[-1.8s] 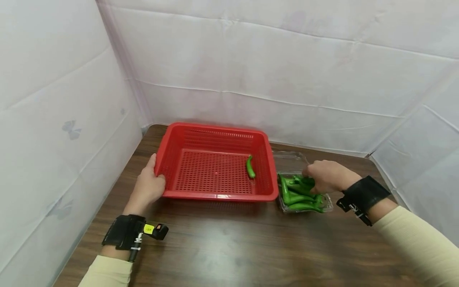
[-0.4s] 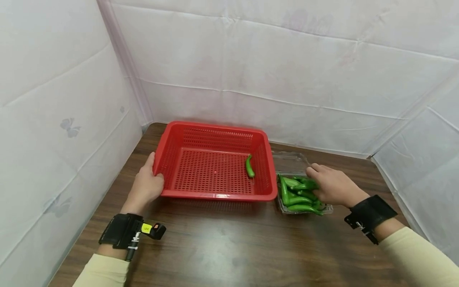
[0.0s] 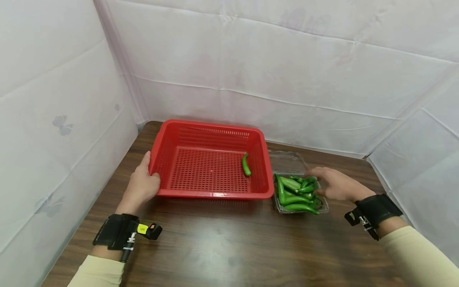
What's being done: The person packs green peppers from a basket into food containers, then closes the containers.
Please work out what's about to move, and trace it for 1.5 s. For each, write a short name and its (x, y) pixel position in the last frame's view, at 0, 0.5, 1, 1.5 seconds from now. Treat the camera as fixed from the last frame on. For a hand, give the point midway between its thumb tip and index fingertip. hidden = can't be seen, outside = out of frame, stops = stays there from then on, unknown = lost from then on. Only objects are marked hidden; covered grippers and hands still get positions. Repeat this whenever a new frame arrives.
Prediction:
right hand: (303, 186) (304, 184) (303, 187) (285, 164)

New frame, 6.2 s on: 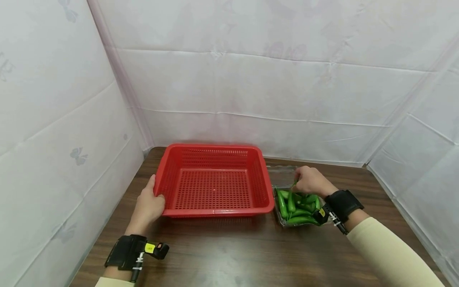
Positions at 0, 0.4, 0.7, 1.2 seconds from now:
right hand: (287, 188) (287, 184) (284, 183) (298, 177)

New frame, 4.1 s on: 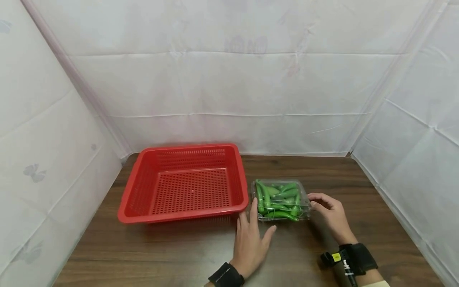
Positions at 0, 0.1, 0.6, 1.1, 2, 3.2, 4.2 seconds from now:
right hand: (304, 200) (303, 202) (296, 207) (300, 210) (303, 212) (305, 214) (306, 216)

